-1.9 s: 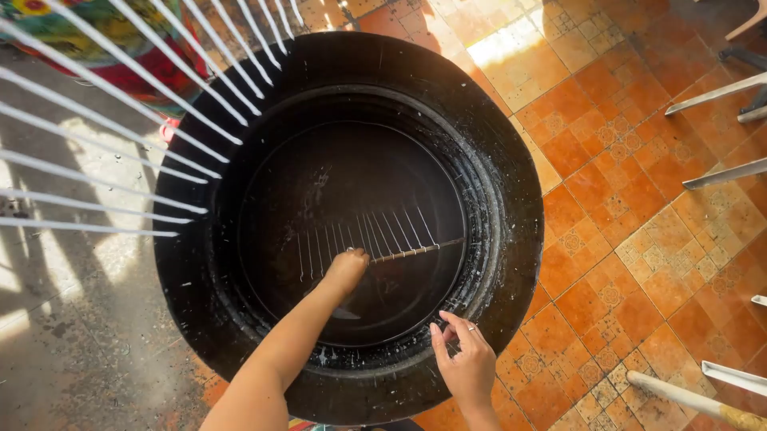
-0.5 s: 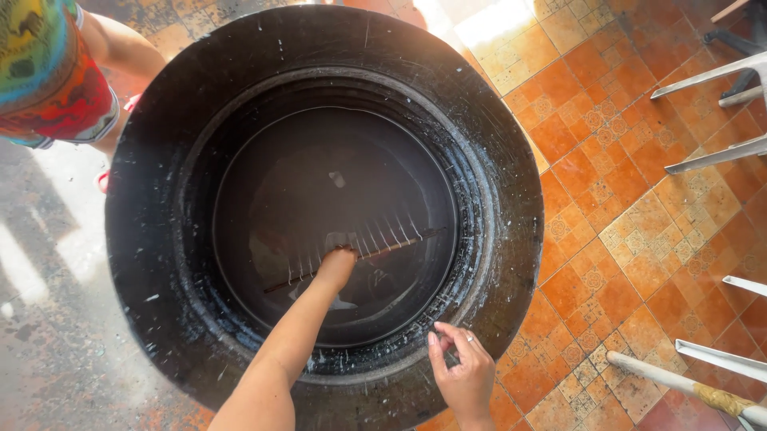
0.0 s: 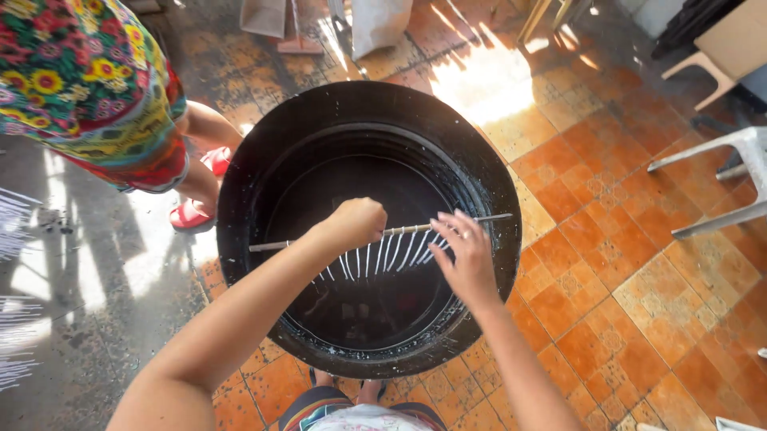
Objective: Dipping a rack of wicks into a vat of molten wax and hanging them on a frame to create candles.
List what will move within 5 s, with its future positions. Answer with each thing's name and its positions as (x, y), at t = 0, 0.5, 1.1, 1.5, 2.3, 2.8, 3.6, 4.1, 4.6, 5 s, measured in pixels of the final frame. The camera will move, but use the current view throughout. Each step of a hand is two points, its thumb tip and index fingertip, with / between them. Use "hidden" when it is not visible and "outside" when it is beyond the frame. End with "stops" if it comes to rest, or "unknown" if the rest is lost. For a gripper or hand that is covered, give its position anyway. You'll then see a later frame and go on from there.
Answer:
wooden rod with hanging white wicks: (387, 236) (387, 221) (392, 236) (399, 241) (392, 249) (394, 229) (364, 190) (357, 206) (363, 226) (365, 232)
left hand: (377, 237)/(378, 232) (370, 225)/(370, 211) (394, 237)/(391, 219) (395, 240)/(388, 233) (368, 251)/(370, 232) (386, 231)/(385, 224) (356, 189)/(353, 188) (348, 212)/(346, 213) (356, 236)/(357, 234) (348, 244)/(359, 237)
right hand: (431, 242)/(431, 222) (423, 222)/(408, 207) (423, 240)/(409, 227) (424, 245)/(416, 232) (438, 251)/(433, 242) (423, 243)/(427, 216) (420, 296)/(426, 281) (417, 288)/(422, 275) (422, 311)/(428, 294) (426, 313)/(430, 293)

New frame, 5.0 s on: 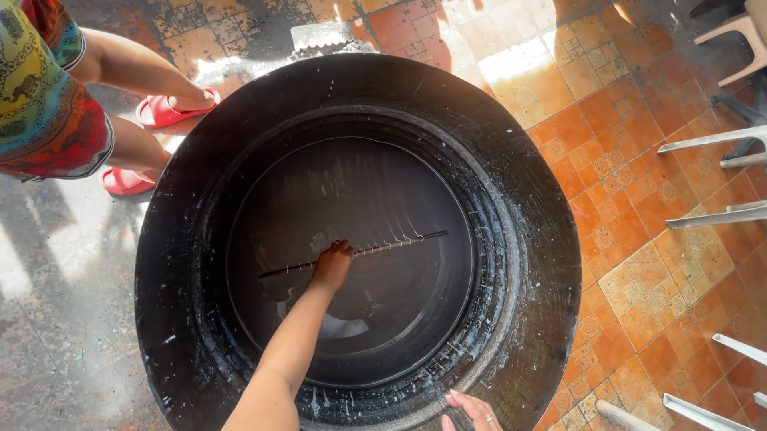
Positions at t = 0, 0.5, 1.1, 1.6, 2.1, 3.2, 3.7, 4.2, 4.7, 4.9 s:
wooden rod with hanging white wicks: (356, 249) (364, 259) outside outside (362, 274) (354, 264) (354, 269) outside outside outside
left hand: (334, 265)/(348, 257) (353, 263)/(348, 263) outside outside (346, 266)/(336, 280) (338, 280)/(349, 272) (344, 275)/(340, 273) outside outside outside
right hand: (445, 416)/(450, 387) (440, 429)/(443, 408) outside outside outside (428, 405)/(424, 381) outside/(430, 406) outside outside outside

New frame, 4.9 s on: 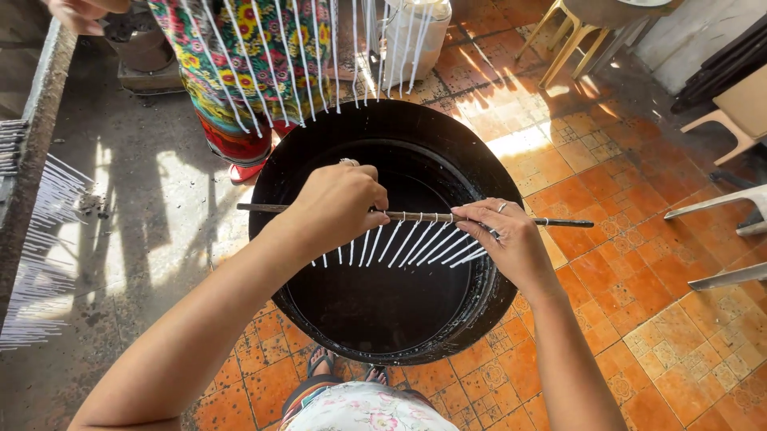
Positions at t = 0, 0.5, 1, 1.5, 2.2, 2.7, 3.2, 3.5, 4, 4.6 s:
wooden rod with hanging white wicks: (410, 220) (399, 231) (406, 243) (389, 211) (381, 269) (381, 260) (389, 220) (403, 212) (411, 231) (404, 237)
left hand: (381, 221)/(378, 209) (374, 231)/(371, 223) (393, 246)/(394, 238) (380, 212)/(380, 208) (368, 273)/(371, 275) (370, 265)/(370, 266) (382, 226)/(377, 218) (393, 216)/(389, 210) (400, 231)/(396, 229) (394, 235)/(394, 232)
right hand: (459, 223)/(455, 215) (447, 233)/(442, 228) (442, 244)/(437, 239) (452, 261)/(451, 241) (449, 288)/(447, 275) (447, 294)/(445, 280) (453, 249)/(458, 235) (452, 219)/(450, 197) (445, 232)/(439, 223) (458, 238)/(452, 230)

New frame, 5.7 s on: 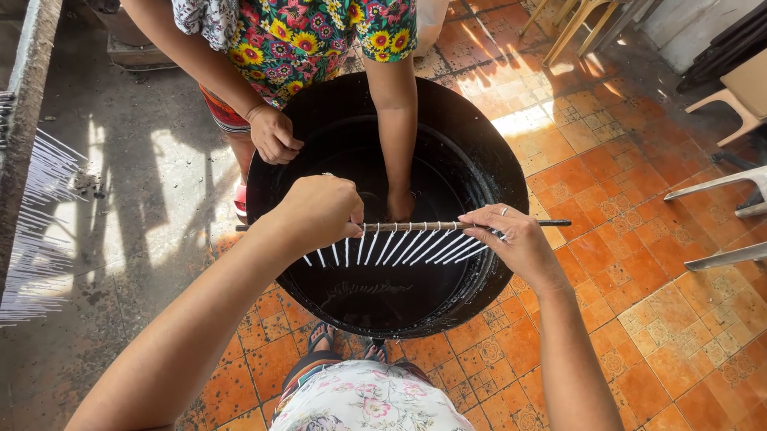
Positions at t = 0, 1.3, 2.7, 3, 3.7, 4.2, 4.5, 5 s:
wooden rod with hanging white wicks: (401, 230) (419, 245) (392, 209) (388, 172) (381, 241) (388, 215) (403, 185) (427, 190)
left hand: (356, 230)/(358, 217) (405, 246)/(403, 247) (382, 211)/(382, 206) (369, 172)/(373, 177) (370, 253)/(377, 251) (381, 215)/(379, 215) (393, 189)/(390, 182) (414, 186)/(415, 178)
right hand: (467, 230)/(460, 226) (472, 248)/(466, 240) (477, 257)/(481, 240) (440, 272)/(439, 257) (426, 286)/(425, 275) (430, 286)/(428, 272) (454, 229)/(455, 213) (463, 194)/(459, 182)

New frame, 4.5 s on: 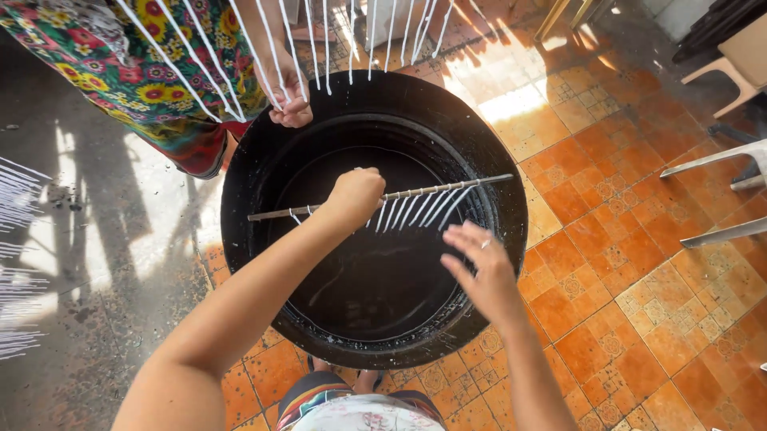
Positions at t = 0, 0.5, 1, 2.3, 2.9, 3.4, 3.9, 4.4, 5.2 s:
wooden rod with hanging white wicks: (387, 200) (408, 226) (405, 257) (413, 273) (403, 254) (378, 199) (377, 254) (380, 231) (418, 231)
left hand: (376, 205)/(373, 198) (394, 219)/(395, 210) (392, 255)/(393, 247) (368, 275)/(368, 251) (391, 256)/(390, 251) (369, 203)/(367, 202) (360, 263)/(365, 266) (374, 235)/(371, 234) (405, 230)/(402, 231)
right hand: (443, 257)/(443, 239) (450, 233)/(445, 220) (457, 265)/(449, 255) (470, 273)/(462, 269) (438, 269)/(435, 248) (441, 281)/(438, 263) (437, 291)/(434, 274) (435, 292)/(433, 273) (454, 233)/(450, 222)

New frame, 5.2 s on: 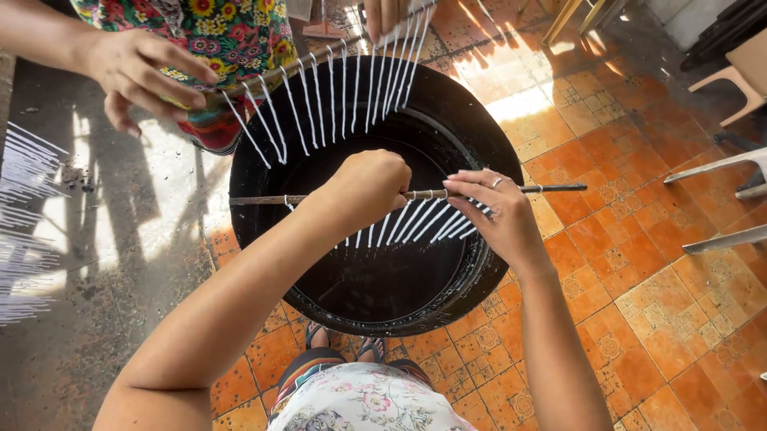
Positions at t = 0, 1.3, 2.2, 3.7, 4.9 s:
wooden rod with hanging white wicks: (412, 199) (411, 235) (410, 229) (377, 237) (383, 147)
left hand: (400, 199)/(397, 199) (397, 239)/(390, 230) (394, 231)/(397, 220) (360, 245)/(370, 242) (363, 142)/(363, 147)
right hand: (447, 200)/(443, 189) (441, 242)/(430, 223) (438, 227)/(433, 219) (437, 240)/(431, 229) (439, 275)/(432, 260)

